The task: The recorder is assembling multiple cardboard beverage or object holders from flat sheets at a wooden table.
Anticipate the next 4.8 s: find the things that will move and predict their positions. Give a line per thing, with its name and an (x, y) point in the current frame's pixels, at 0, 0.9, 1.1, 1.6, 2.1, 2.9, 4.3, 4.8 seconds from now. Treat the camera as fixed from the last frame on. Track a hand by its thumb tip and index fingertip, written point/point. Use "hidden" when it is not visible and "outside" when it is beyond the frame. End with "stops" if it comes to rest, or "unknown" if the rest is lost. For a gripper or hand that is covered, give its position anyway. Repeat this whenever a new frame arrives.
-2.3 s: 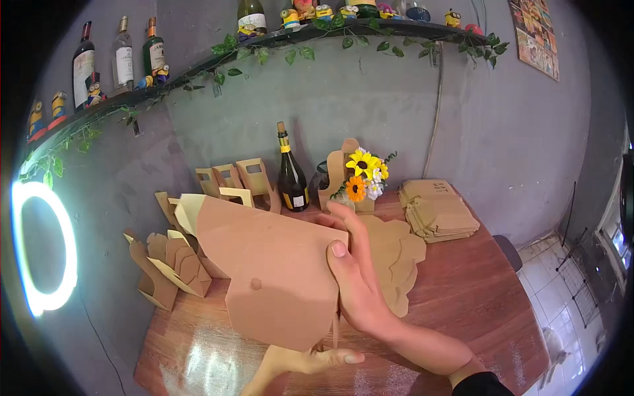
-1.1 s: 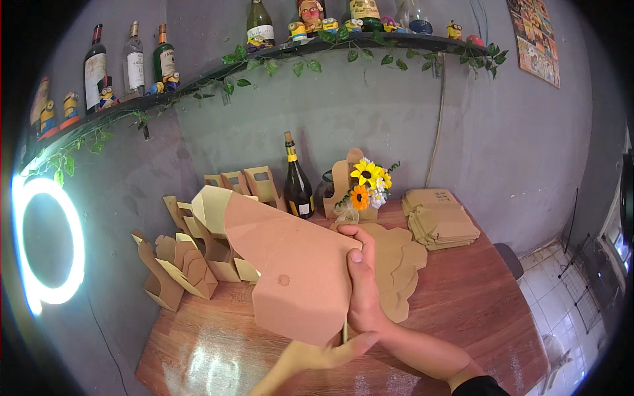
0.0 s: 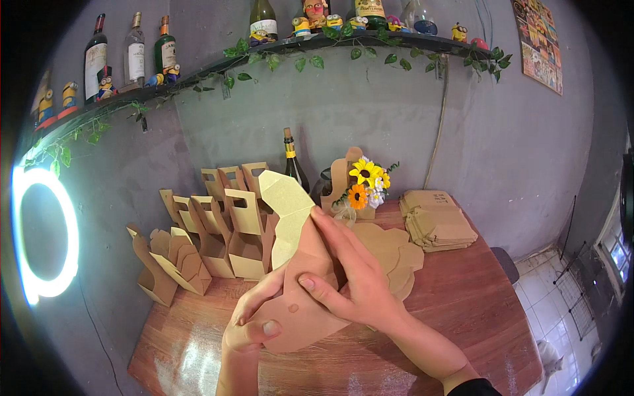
scalloped brown cardboard holder: (302, 262) (272, 260) (275, 259) (280, 259) (281, 257) (287, 279) (284, 275) (275, 270)
left hand: (274, 331)/(297, 260) (250, 300)/(248, 246) (261, 296)/(254, 251) (269, 301)/(258, 254) (300, 302)/(283, 262) (298, 309)/(278, 266) (291, 298)/(284, 278) (289, 287)/(284, 274)
right hand: (301, 280)/(317, 210) (302, 319)/(305, 305) (305, 298)/(316, 292) (306, 293)/(317, 289) (301, 283)/(327, 247) (329, 280)/(327, 269) (323, 285)/(308, 268) (305, 304)/(294, 240)

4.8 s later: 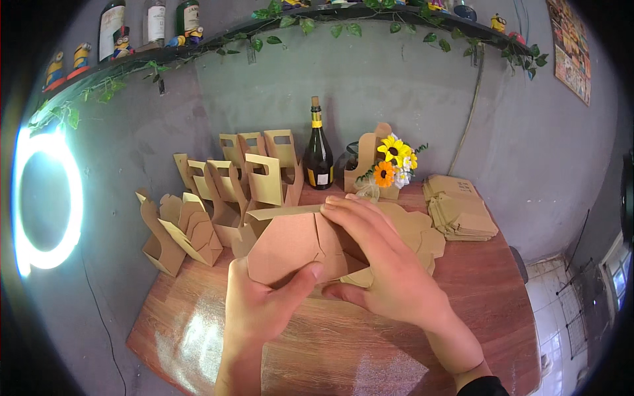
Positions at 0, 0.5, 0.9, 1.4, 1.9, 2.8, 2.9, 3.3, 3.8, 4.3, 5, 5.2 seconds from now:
scalloped brown cardboard holder: (299, 246) (283, 262) (284, 246) (263, 249) (239, 263) (154, 277) (169, 268) (163, 266) (170, 263) (191, 255) stops
scalloped brown cardboard holder: (406, 230) (406, 230) (406, 230) (406, 230) (406, 230) (406, 230) (406, 230) (406, 230) (406, 230) (356, 246) (355, 218) (349, 229)
left hand: (315, 266)/(309, 250) (216, 237)/(288, 226) (276, 270)/(310, 226) (331, 292)/(330, 242) (309, 261)/(319, 253) (344, 366)/(275, 267) (359, 350)/(297, 255) (331, 368)/(231, 275) (321, 359)/(233, 259) (270, 321)/(249, 269) (265, 294)/(248, 250) (250, 247)/(214, 196)
right hand: (329, 286)/(326, 212) (329, 296)/(304, 233) (294, 317)/(303, 229) (301, 320)/(317, 238) (346, 273)/(314, 222) (258, 274)/(270, 243) (251, 268)/(269, 246) (231, 270)/(258, 243) (240, 268)/(260, 243) (350, 257)/(368, 239) (376, 218)/(374, 210) (431, 212)/(423, 193)

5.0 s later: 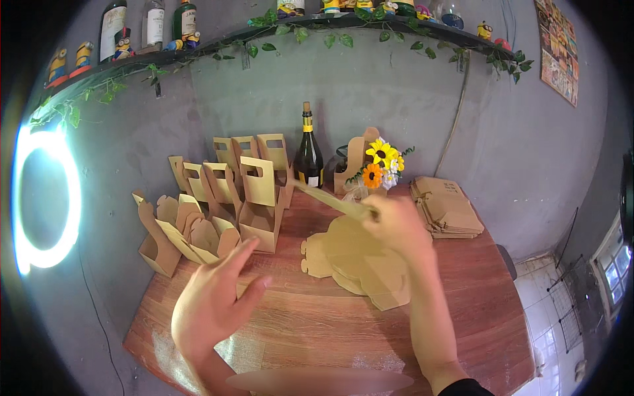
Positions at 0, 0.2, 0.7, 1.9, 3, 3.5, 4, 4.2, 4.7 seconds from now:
scalloped brown cardboard holder: (352, 210) (346, 220) (328, 260) (256, 198) (234, 190) (285, 184) (332, 154) (318, 156) (315, 164)
left hand: (269, 284)/(252, 244) (256, 239)/(224, 192) (256, 255)/(261, 241) (289, 252)/(273, 207) (282, 253)/(269, 229) (241, 225)/(210, 191) (326, 263)/(223, 175) (295, 270)/(242, 177) (343, 292)/(311, 198)
right hand: (368, 216)/(366, 209) (418, 208)/(412, 191) (397, 221)/(387, 204) (371, 227)/(382, 183) (307, 251)/(320, 197) (346, 204)/(353, 184) (370, 189)/(373, 182) (347, 202)/(356, 189) (314, 224)/(328, 190)

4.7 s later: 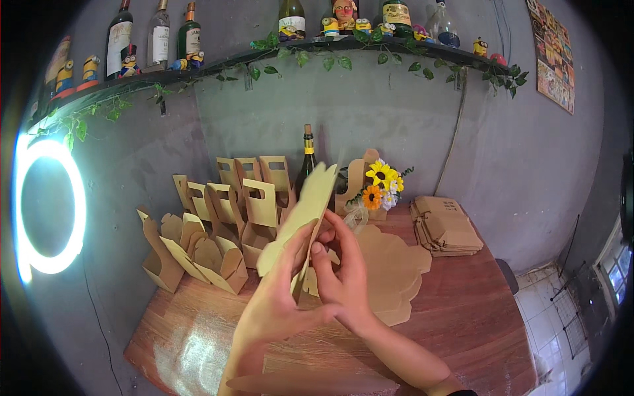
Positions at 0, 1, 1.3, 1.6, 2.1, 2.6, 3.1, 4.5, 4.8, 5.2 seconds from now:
scalloped brown cardboard holder: (302, 226) (311, 273) (327, 245) (314, 237) (294, 246) (294, 251) stops
left hand: (340, 311)/(309, 223) (259, 278)/(302, 241) (253, 279)/(289, 223) (321, 278)/(306, 232) (294, 271)/(302, 261) (301, 280)/(304, 279) (304, 281)/(305, 288) (309, 292)/(306, 268) (303, 288)/(301, 267) (302, 282)/(303, 269)
right hand: (312, 247)/(326, 214) (327, 227)/(306, 226) (355, 212)/(347, 201) (364, 225)/(362, 205) (320, 263)/(331, 227) (322, 258)/(343, 222) (315, 264)/(340, 218) (327, 261)/(332, 219) (325, 269)/(327, 226) (324, 264)/(325, 225)

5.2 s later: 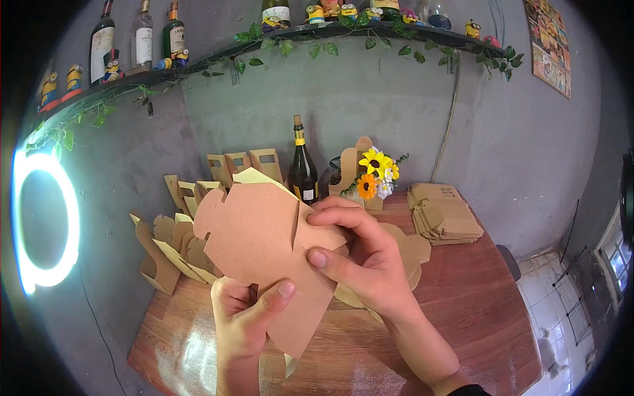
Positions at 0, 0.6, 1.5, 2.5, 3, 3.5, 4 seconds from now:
scalloped brown cardboard holder: (276, 252) (262, 246) (254, 233) (272, 252) (272, 258) (273, 277) (254, 285)
left hand: (288, 282)/(290, 267) (255, 259)/(255, 240) (176, 296)/(211, 243) (255, 280)/(254, 251) (258, 282)/(254, 251) (225, 293)/(203, 273) (248, 291)/(234, 278)
right hand: (310, 261)/(309, 219) (290, 299)/(276, 249) (298, 291)/(304, 277) (307, 281)/(319, 268) (300, 288)/(318, 262) (305, 292)/(323, 205) (279, 287)/(267, 256)

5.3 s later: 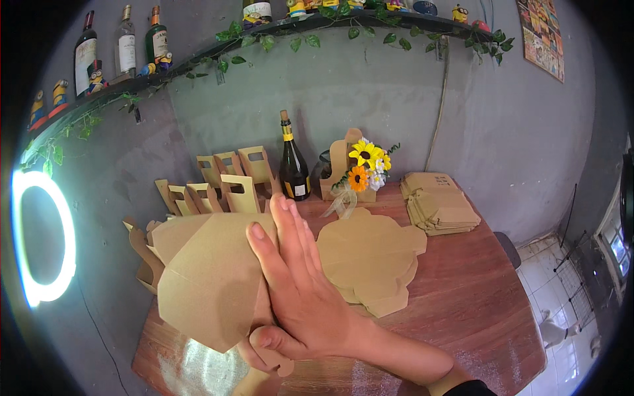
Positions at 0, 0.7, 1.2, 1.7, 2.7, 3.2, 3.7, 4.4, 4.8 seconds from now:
scalloped brown cardboard holder: (228, 279) (256, 242) (262, 261) (262, 261) (298, 213) (268, 230) (265, 260) (240, 231) (244, 240)
left hand: (291, 291)/(279, 278) (281, 331)/(292, 271) (260, 295)/(276, 248) (218, 292)/(251, 242) (287, 299)/(285, 253) (253, 263)/(254, 244) (246, 265)/(254, 241) (222, 279)/(207, 232) (245, 289)/(237, 241)
right hand: (249, 342)/(257, 221) (286, 264)/(313, 191) (329, 226)/(304, 188) (302, 271)/(294, 191) (326, 210)/(332, 179) (293, 270)/(283, 203) (285, 260)/(277, 235) (276, 274)/(281, 256) (283, 271)/(302, 259)

